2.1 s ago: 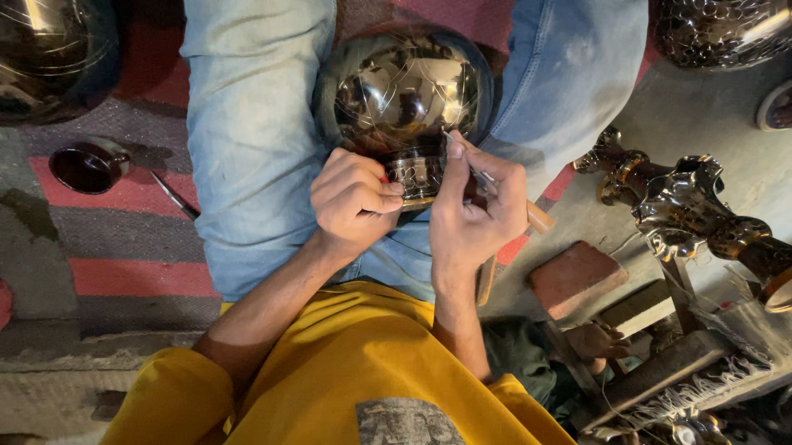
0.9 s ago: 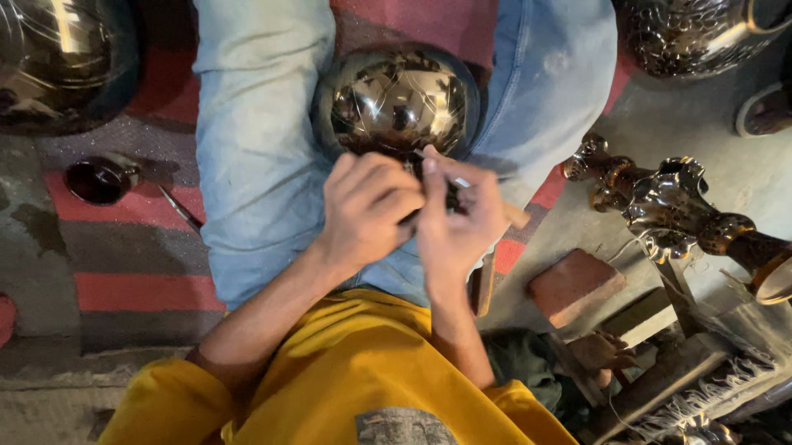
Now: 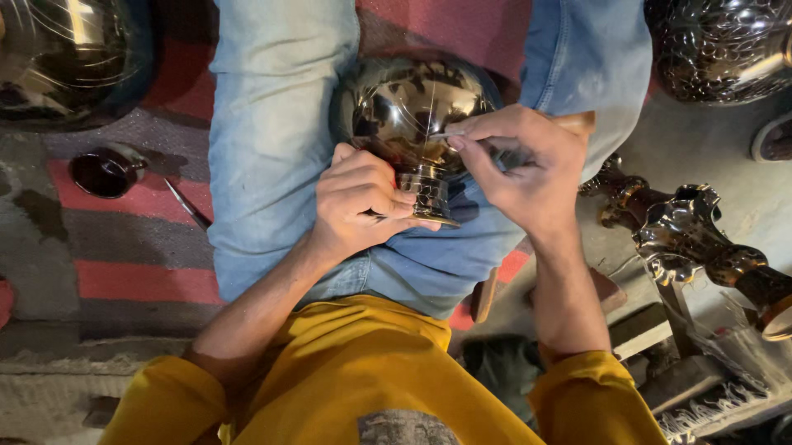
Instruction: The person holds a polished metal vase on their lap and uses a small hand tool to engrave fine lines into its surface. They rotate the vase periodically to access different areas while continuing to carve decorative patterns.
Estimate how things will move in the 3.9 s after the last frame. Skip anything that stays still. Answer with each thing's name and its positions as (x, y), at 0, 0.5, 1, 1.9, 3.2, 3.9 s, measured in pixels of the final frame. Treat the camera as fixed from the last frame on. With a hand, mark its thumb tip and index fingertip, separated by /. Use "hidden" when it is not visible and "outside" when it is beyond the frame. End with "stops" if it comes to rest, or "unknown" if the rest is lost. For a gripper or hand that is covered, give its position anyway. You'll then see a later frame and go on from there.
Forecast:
small round polished metal vase with a flared foot: (416, 127) (417, 127) (421, 128) (431, 129) (450, 140) (449, 136)
engraving tool with a wooden handle: (512, 130) (515, 130) (519, 132) (530, 141) (533, 159) (566, 188)
left hand: (436, 226)/(395, 210) (439, 225)/(396, 212) (441, 224)/(401, 213) (448, 223)/(406, 211) (458, 233)/(428, 219) (456, 216)/(424, 223)
right hand: (462, 136)/(473, 130) (465, 133)/(472, 134) (466, 147)/(469, 144) (480, 162)/(482, 156) (494, 182)/(492, 177) (525, 175)/(549, 178)

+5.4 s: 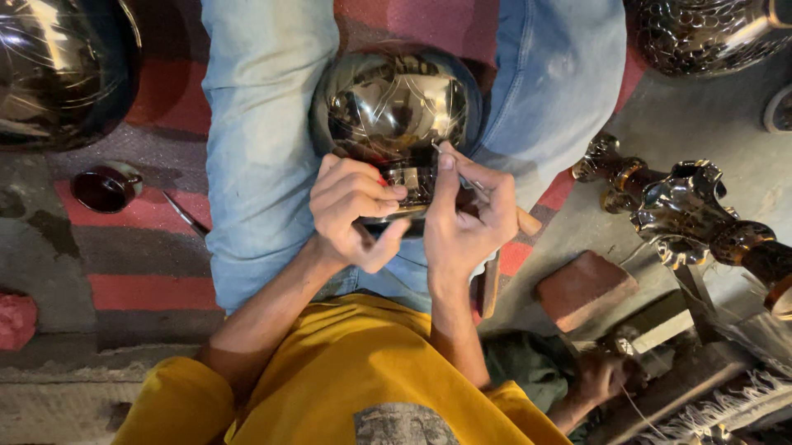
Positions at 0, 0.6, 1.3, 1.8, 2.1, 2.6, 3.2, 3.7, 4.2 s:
small round polished metal vase with a flared foot: (396, 121) (392, 122) (392, 130) (396, 131) (393, 118) (382, 105) (382, 108) (387, 109) (392, 110)
engraving tool with a wooden handle: (486, 192) (475, 196) (470, 197) (554, 159) (505, 135) (475, 106) (476, 102) (480, 105) (486, 119)
left hand: (409, 214)/(385, 210) (380, 225)/(384, 208) (407, 239)/(409, 220) (428, 236)/(407, 230) (416, 222)/(388, 216) (412, 210)/(382, 199) (414, 210)/(383, 200) (417, 212)/(389, 200) (422, 212)/(388, 200)
right hand: (451, 160)/(459, 170) (437, 167)/(446, 175) (437, 174)/(447, 177) (517, 150)/(533, 149) (455, 139)/(470, 133) (423, 116)/(428, 113) (419, 112)/(424, 108) (429, 129)/(433, 130) (445, 144)/(442, 139)

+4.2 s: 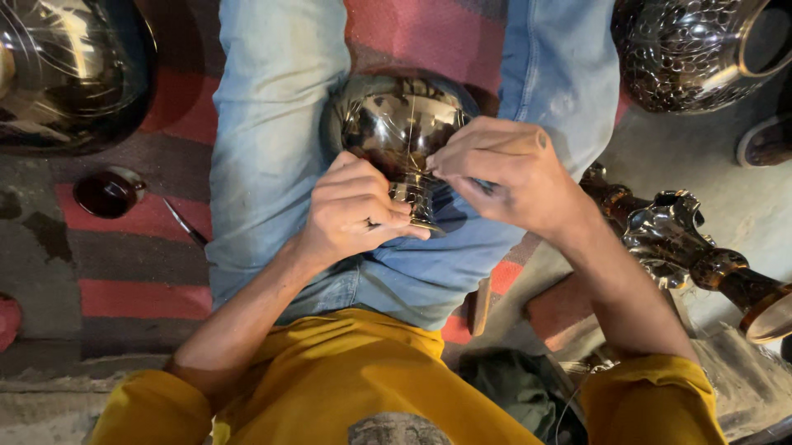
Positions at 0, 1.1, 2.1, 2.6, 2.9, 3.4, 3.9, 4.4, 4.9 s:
small round polished metal vase with a flared foot: (401, 141) (418, 155) (403, 154) (397, 157) (397, 160) (393, 163) (392, 167) (391, 175) (390, 162)
engraving tool with a wooden handle: (488, 155) (550, 145) (496, 207) (484, 218) (482, 221) (474, 229) (458, 237) (532, 212) (472, 169)
left hand: (424, 236)/(393, 224) (428, 234)/(417, 228) (413, 220)/(397, 236) (412, 224)/(391, 237) (415, 228)/(390, 239) (410, 224)/(389, 239) (406, 232)/(386, 244) (439, 249)/(427, 252) (413, 255)/(382, 243)
right hand: (449, 175)/(447, 170) (499, 153)/(509, 147) (462, 177)/(475, 186) (450, 185)/(459, 197) (449, 188)/(456, 197) (440, 197)/(450, 207) (423, 209)/(431, 216) (502, 192)/(514, 193) (430, 172)/(439, 166)

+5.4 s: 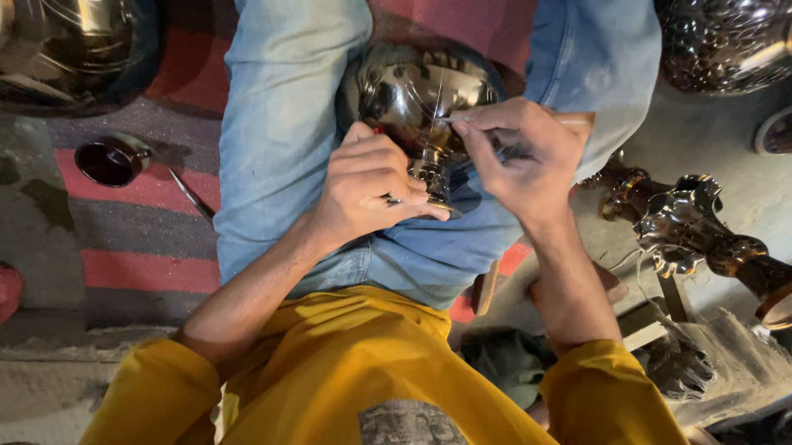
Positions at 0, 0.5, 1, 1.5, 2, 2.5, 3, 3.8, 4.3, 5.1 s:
small round polished metal vase with a flared foot: (421, 115) (426, 118) (430, 116) (432, 117) (437, 116) (441, 119) (437, 121) (423, 120) stops
engraving tool with a wooden handle: (514, 121) (518, 120) (523, 127) (527, 126) (530, 132) (621, 109) (534, 169) (524, 170) (511, 182) (493, 193)
left hand: (440, 218)/(404, 204) (444, 220)/(410, 205) (449, 218)/(419, 202) (450, 217)/(419, 201) (454, 217)/(419, 199) (453, 208)/(413, 198) (429, 182)/(417, 201) (422, 181)/(407, 200) stops
right hand: (463, 123)/(475, 121) (463, 131)/(475, 132) (476, 145)/(477, 144) (476, 144)/(479, 143) (484, 160)/(482, 155) (571, 105)/(587, 99) (493, 145)/(512, 152) (483, 133)/(493, 149) (475, 144)/(482, 159) (455, 163)/(462, 170)

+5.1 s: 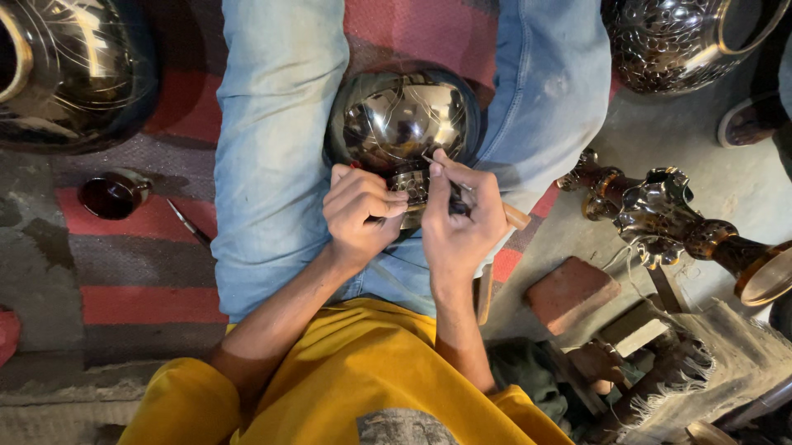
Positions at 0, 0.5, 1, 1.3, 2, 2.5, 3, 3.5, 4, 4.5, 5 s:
small round polished metal vase with a flared foot: (405, 135) (403, 136) (412, 147) (420, 148) (415, 132) (414, 132) (415, 132) (419, 133) (423, 133) (425, 133) (426, 139)
engraving tool with a wooden handle: (475, 192) (467, 197) (499, 198) (540, 171) (493, 129) (495, 125) (498, 121) (505, 124) (508, 133) (508, 137) (533, 126)
left hand: (410, 193)/(395, 209) (404, 193)/(389, 210) (444, 227)/(431, 218) (453, 224)/(441, 220) (433, 221)/(414, 203) (435, 219)/(418, 202) (436, 219)/(419, 202) (439, 221)/(420, 205) (442, 222)/(420, 203) (442, 222)/(420, 204) (457, 227)/(439, 208)
right hand: (438, 167)/(445, 173) (429, 169)/(438, 175) (475, 184)/(484, 181) (507, 165)/(520, 163) (450, 134)/(461, 132) (452, 135)/(459, 132) (454, 138)/(463, 133) (458, 144)/(467, 141) (468, 159)/(470, 154) (473, 164)/(473, 158) (488, 138)/(493, 138)

